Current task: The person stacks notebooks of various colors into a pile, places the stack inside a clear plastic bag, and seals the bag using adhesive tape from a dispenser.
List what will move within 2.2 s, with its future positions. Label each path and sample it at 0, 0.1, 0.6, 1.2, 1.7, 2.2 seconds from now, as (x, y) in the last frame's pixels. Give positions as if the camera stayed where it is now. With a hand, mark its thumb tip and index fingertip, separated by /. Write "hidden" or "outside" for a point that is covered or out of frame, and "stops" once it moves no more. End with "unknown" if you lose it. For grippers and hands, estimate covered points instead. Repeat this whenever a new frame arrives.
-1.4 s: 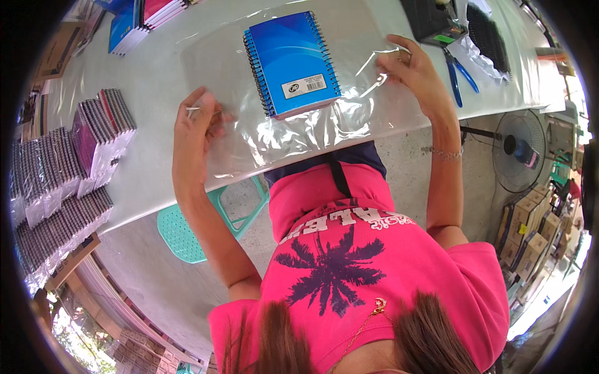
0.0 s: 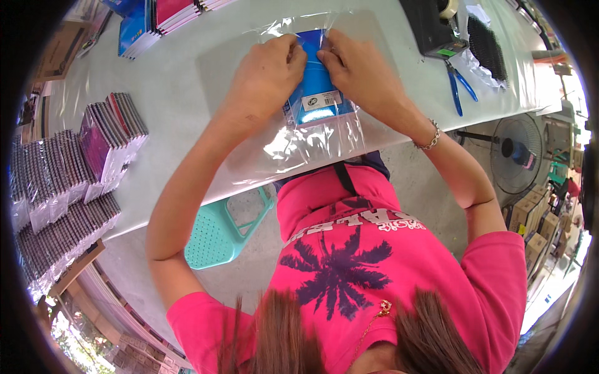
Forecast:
left hand: (298, 50)/(293, 56) (291, 54)/(284, 55) (301, 103)/(300, 50) (328, 106)/(314, 41) (329, 106)/(310, 41) (319, 86)/(299, 50)
right hand: (324, 52)/(328, 48) (324, 54)/(327, 47) (325, 56)/(327, 55) (325, 53)/(326, 51) (342, 60)/(330, 56) (320, 88)/(306, 45)

